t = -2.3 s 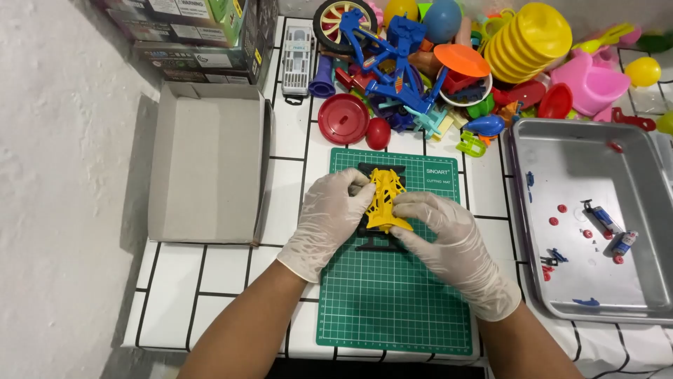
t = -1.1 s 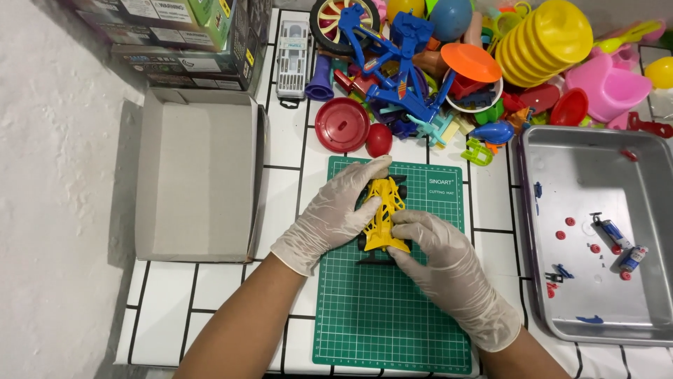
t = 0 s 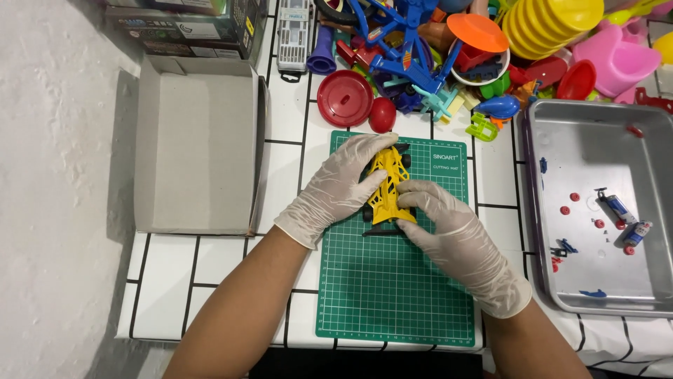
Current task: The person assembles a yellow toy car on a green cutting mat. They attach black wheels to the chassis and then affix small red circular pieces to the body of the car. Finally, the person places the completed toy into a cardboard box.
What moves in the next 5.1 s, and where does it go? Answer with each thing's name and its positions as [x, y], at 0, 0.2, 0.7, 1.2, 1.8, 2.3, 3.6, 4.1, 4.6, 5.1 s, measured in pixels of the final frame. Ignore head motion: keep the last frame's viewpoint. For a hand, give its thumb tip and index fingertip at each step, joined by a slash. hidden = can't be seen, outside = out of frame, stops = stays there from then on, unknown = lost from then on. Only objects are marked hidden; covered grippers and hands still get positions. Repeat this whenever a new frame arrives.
small black plastic clip: [602, 194] [602, 194] [602, 194] [602, 194] [602, 194] [602, 194] [596, 209] [519, 226] [412, 249] [417, 246]
left hand: [385, 172]/[396, 139] [387, 174]/[396, 141] [394, 182]/[398, 143] [401, 190]/[402, 143] [403, 191]/[402, 143] [405, 195]/[404, 145] [398, 190]/[404, 144] [401, 189]/[402, 145] [404, 189]/[400, 154] [403, 177]/[403, 177]
right hand: [399, 222]/[397, 205] [400, 220]/[399, 205] [399, 219]/[398, 205] [397, 219]/[398, 203] [409, 212]/[414, 187] [441, 201]/[436, 190] [610, 200]/[600, 201] [496, 289]/[480, 291] [421, 257]/[418, 256] [426, 257]/[422, 258]

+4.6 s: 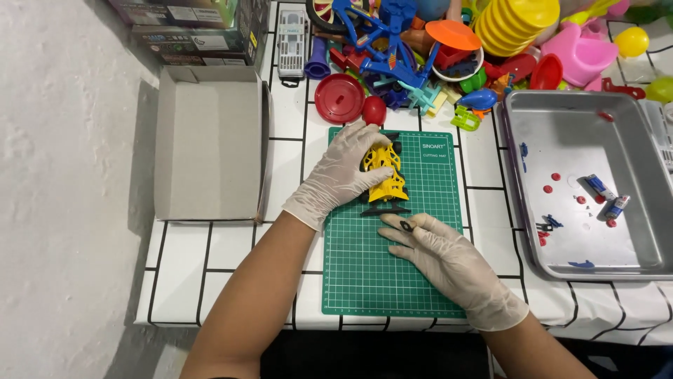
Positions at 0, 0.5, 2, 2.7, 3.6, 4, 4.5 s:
yellow toy car with black chassis: [384, 173] [389, 169] [415, 185] [423, 201] [424, 214] [423, 216] [420, 201]
small black plastic clip: [406, 225] [409, 221] [476, 201] [468, 211] [465, 227] [463, 226] [470, 216]
left hand: [395, 172]/[390, 142] [393, 160]/[393, 160] [412, 191]/[421, 155] [419, 208]/[427, 165] [411, 230]/[421, 187] [413, 224]/[419, 183] [419, 221]/[417, 166]
right hand: [413, 229]/[410, 229] [417, 226]/[413, 227] [487, 213]/[486, 213] [478, 221]/[482, 227] [471, 236]/[481, 242] [468, 234]/[475, 240] [483, 227]/[482, 230]

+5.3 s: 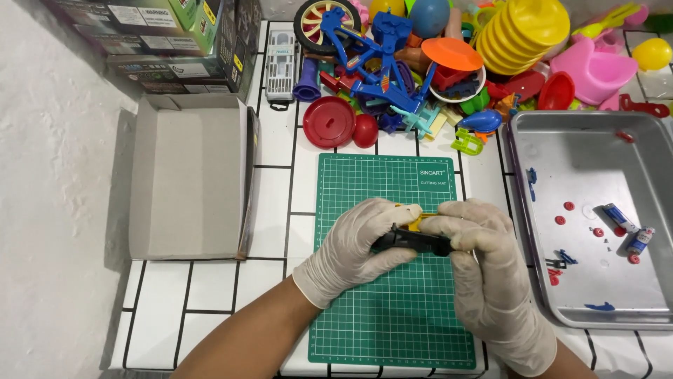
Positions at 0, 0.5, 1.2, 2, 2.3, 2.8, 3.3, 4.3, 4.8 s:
yellow toy car with black chassis: [414, 234] [411, 229] [406, 229] [410, 232] [409, 235] [416, 244] [417, 248] [415, 263] [419, 266]
left hand: [415, 252]/[413, 210] [414, 244]/[412, 210] [414, 244]/[412, 211] [422, 247]/[421, 215] [422, 248]/[420, 217] [427, 254]/[423, 224] [427, 261]/[424, 231] [421, 274]/[426, 247] [419, 267]/[426, 256]
right hand: [460, 256]/[453, 249] [457, 247]/[449, 244] [451, 247]/[445, 242] [434, 242]/[427, 236] [432, 247]/[427, 234] [435, 249]/[440, 227] [435, 256]/[436, 232] [433, 276]/[431, 260] [430, 274]/[430, 268]

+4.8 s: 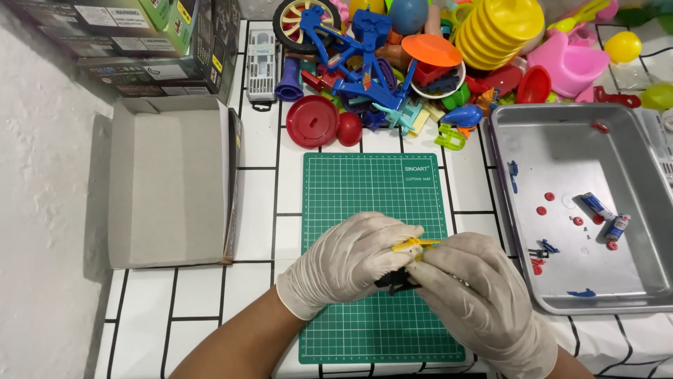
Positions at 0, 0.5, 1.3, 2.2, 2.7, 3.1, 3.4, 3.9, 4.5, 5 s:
yellow toy car with black chassis: [405, 262] [404, 256] [402, 260] [405, 259] [406, 266] [409, 233] [429, 204] [399, 214] [377, 199] [373, 191]
left hand: [405, 263]/[411, 252] [405, 253]/[403, 252] [410, 262]/[409, 254] [411, 257]/[408, 247] [395, 276]/[406, 234] [419, 259]/[418, 271] [416, 247]/[421, 258] [406, 230]/[406, 186] [387, 195]/[381, 171] [388, 198]/[374, 165]
right hand: [416, 270]/[415, 264] [416, 276]/[434, 260] [418, 282]/[423, 265] [420, 279]/[427, 265] [532, 286]/[496, 212] [436, 207]/[400, 195] [440, 206]/[424, 185] [393, 227]/[403, 174] [384, 229]/[400, 170] [394, 222]/[407, 170]

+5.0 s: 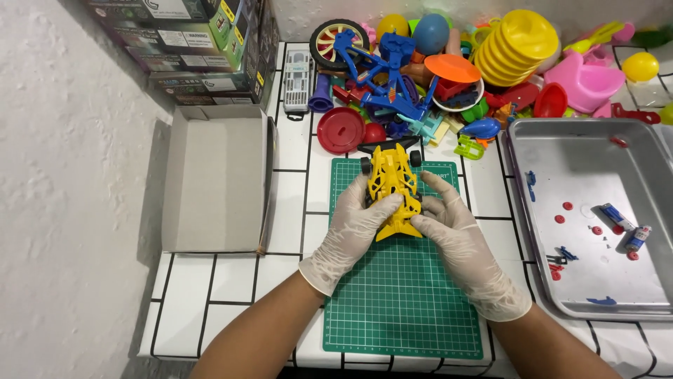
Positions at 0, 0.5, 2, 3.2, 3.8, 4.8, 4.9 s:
yellow toy car with black chassis: [393, 192] [394, 194] [387, 190] [387, 190] [389, 193] [402, 219] [406, 224]
small red circular piece: [596, 231] [596, 231] [596, 231] [596, 231] [593, 228] [451, 177] [449, 178]
left hand: [408, 197]/[395, 168] [409, 199]/[398, 176] [392, 178]/[382, 176] [386, 184]/[386, 174] [383, 182]/[390, 171] [418, 218]/[419, 193] [419, 223]/[422, 200]
right hand: [412, 221]/[425, 175] [416, 216]/[421, 177] [436, 198]/[430, 176] [601, 186]/[598, 176] [600, 234]/[595, 221] [447, 184]/[448, 160] [444, 185]/[447, 165]

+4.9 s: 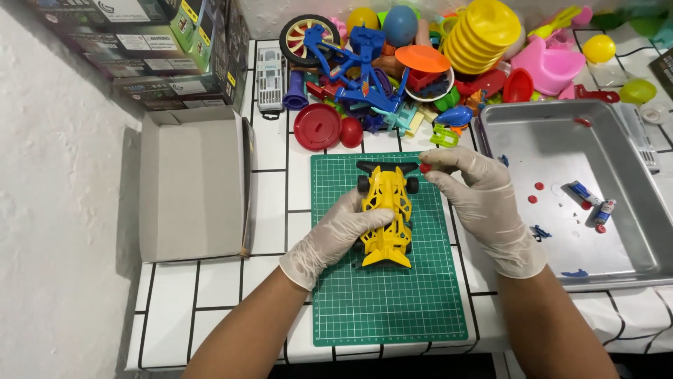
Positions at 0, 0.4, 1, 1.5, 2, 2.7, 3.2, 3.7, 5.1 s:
yellow toy car with black chassis: [386, 216] [388, 219] [388, 219] [383, 212] [389, 219] [389, 225] [389, 225] [395, 231] [397, 228]
small red circular piece: [425, 167] [425, 172] [424, 172] [416, 162] [420, 170] [424, 177] [423, 176] [430, 182] [419, 181]
left hand: [399, 214]/[401, 191] [404, 221]/[407, 198] [405, 223]/[409, 199] [397, 212]/[401, 192] [404, 216]/[408, 199] [394, 217]/[407, 212] [393, 215]/[406, 206] [402, 223]/[415, 214] [411, 229]/[419, 209]
right hand: [420, 175]/[421, 155] [423, 178]/[424, 160] [421, 179]/[423, 162] [427, 176]/[434, 160] [439, 164]/[438, 143] [571, 213]/[567, 204] [566, 205]/[562, 200] [532, 188]/[536, 186] [428, 178]/[430, 178]

